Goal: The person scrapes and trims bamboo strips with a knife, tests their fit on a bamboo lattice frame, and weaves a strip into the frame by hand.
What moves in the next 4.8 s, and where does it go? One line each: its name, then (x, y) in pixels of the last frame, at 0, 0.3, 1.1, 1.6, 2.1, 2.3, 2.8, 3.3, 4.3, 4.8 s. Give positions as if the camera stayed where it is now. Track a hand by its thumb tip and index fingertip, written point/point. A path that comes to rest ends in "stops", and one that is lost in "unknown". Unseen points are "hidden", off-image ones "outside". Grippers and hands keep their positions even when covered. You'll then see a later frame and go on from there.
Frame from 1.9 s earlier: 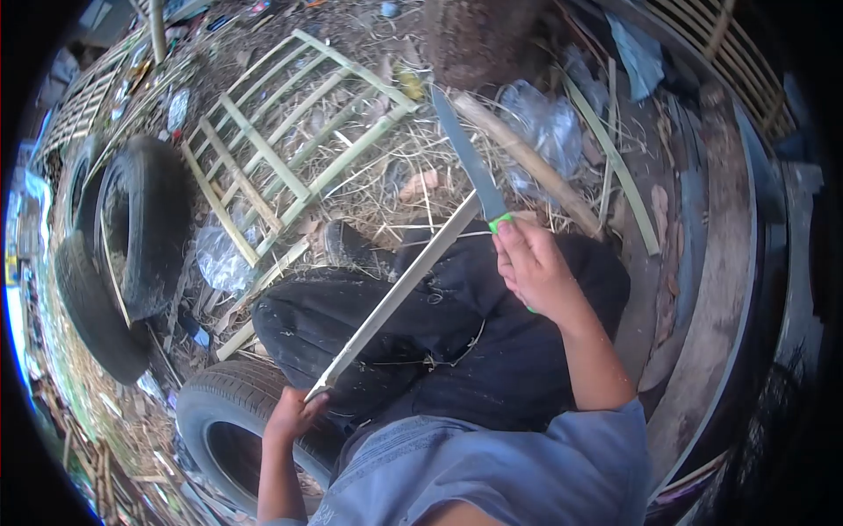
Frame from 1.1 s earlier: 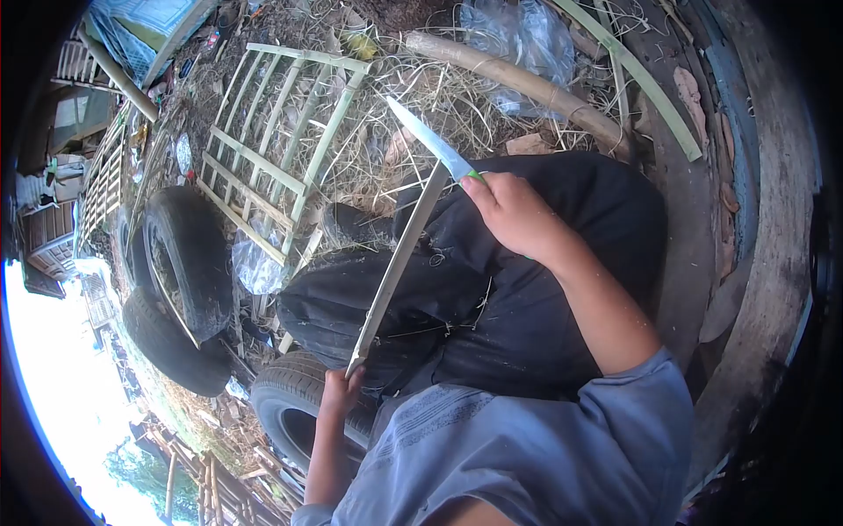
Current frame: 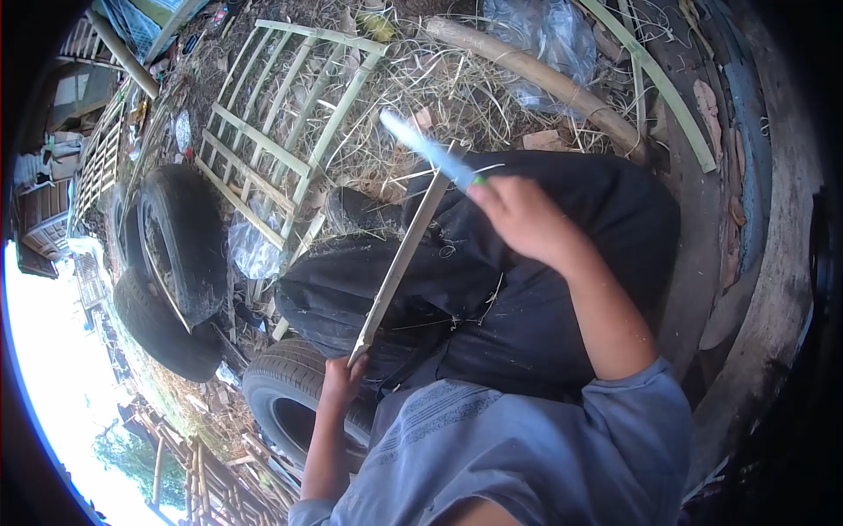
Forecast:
knife with green handle: (464, 176) (482, 157) (488, 146) (463, 177) (480, 160) (463, 171) (477, 160) (523, 120) (497, 143) (494, 143)
right hand: (474, 180)/(490, 197) (486, 164)/(501, 190) (491, 164)/(501, 190) (484, 174)/(496, 200) (487, 163)/(499, 190) (487, 170)/(502, 200) (489, 164)/(500, 193) (505, 154)/(506, 190) (505, 150)/(510, 188) (498, 157)/(503, 191)

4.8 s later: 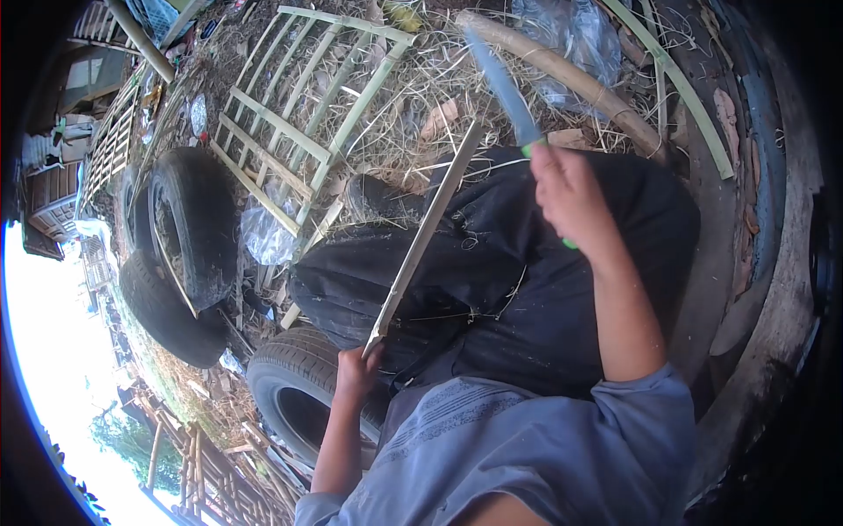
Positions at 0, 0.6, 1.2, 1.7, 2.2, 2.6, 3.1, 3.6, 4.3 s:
knife with green handle: (528, 134) (528, 132) (506, 149) (474, 199) (519, 140) (511, 152) stops
right hand: (532, 148)/(534, 183) (534, 144)/(538, 183) (507, 172)/(519, 205) (493, 194)/(509, 219) (524, 153)/(533, 187) (517, 161)/(531, 195) stops

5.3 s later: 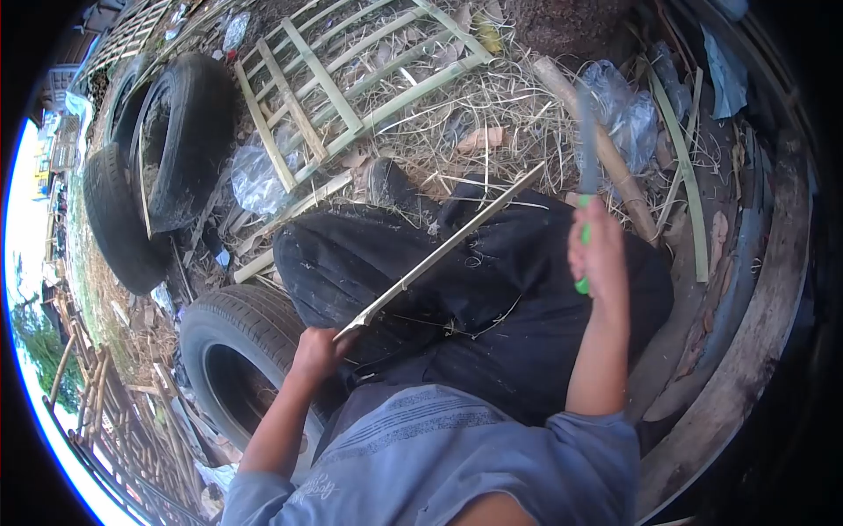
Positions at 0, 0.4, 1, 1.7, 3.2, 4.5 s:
knife with green handle: (586, 188) (556, 193) (572, 191) (580, 187) (568, 190) (572, 184)
right hand: (549, 217)/(547, 245) (561, 207)/(556, 237) (579, 200)/(563, 227) (567, 206)/(561, 234) (583, 194)/(569, 224) (573, 193)/(563, 224)

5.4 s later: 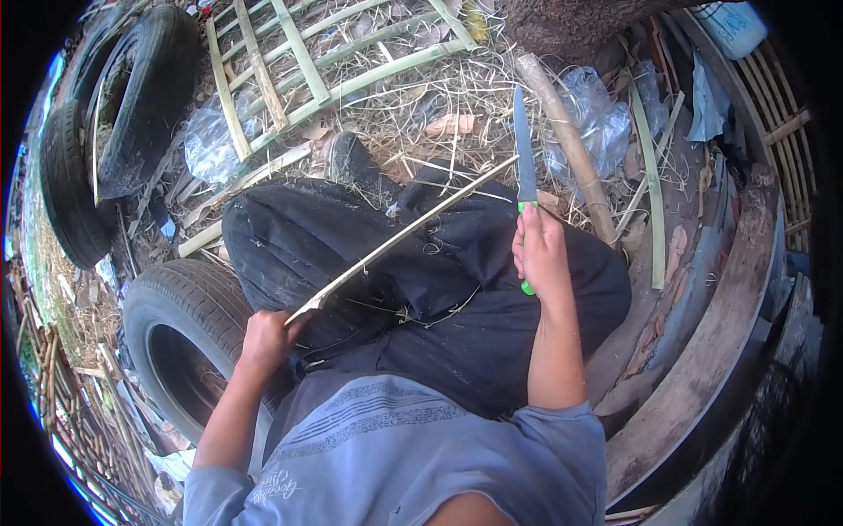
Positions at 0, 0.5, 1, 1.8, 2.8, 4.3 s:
knife with green handle: (527, 189) (527, 191) (529, 190) (527, 190) (525, 185) (407, 234)
pale bamboo strip: (398, 237) (399, 236) (398, 233) (381, 214) (373, 242) (388, 242)
right hand: (529, 202)/(521, 233) (536, 196)/(526, 233) (539, 200)/(531, 233) (533, 200)/(518, 223) (532, 197)/(521, 219) (421, 255)/(443, 248)

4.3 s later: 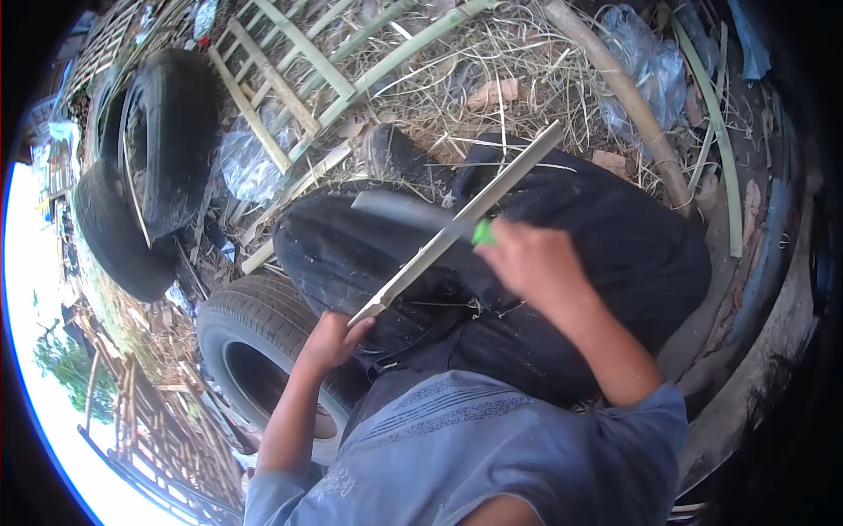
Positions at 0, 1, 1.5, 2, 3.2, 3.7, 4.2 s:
knife with green handle: (464, 229) (648, 132) (640, 137) (630, 141) stops
pale bamboo strip: (449, 233) (283, 145) (299, 44) (319, 24) (327, 13) stops
left hand: (371, 322)/(358, 331) (293, 261)/(316, 297) (325, 54)/(325, 71) (340, 34)/(331, 50) (359, 29)/(355, 44) (364, 28)/(354, 43) (361, 22)/(357, 43)
right hand: (483, 250)/(505, 239) (661, 162)/(675, 155) (645, 156)/(655, 151) (631, 153)/(641, 152) stops

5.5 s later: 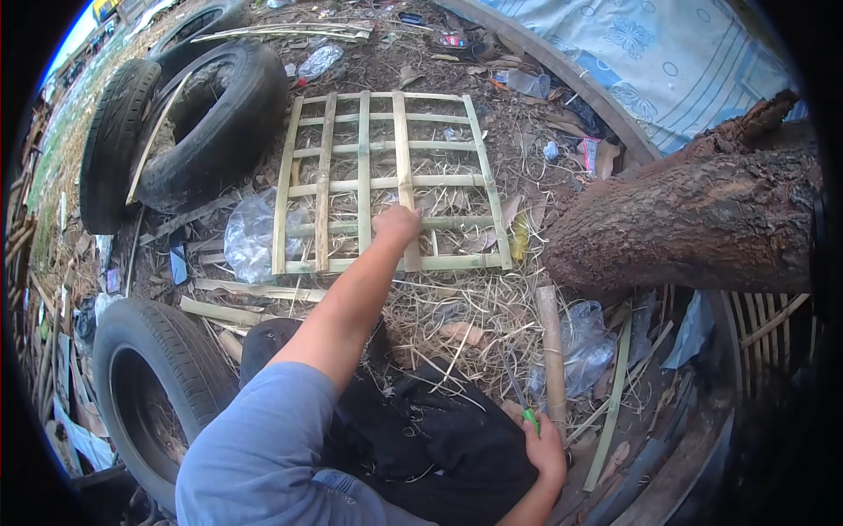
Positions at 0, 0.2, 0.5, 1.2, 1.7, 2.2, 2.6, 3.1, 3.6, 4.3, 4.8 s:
knife with green handle: (527, 410) (529, 411) (529, 407) (585, 395) stops
left hand: (420, 211)/(400, 218) (424, 215)/(400, 224) (418, 243)/(392, 216) (404, 294)/(403, 270) unknown
right hand: (528, 422)/(535, 419) (528, 422)/(534, 419) (529, 423)/(537, 418) (566, 414)/(595, 404) (555, 417)/(579, 407) (459, 330)/(472, 313) (415, 276)/(419, 247) (418, 271)/(421, 251) (418, 270)/(420, 251) (418, 269)/(419, 253) (415, 273)/(418, 260)

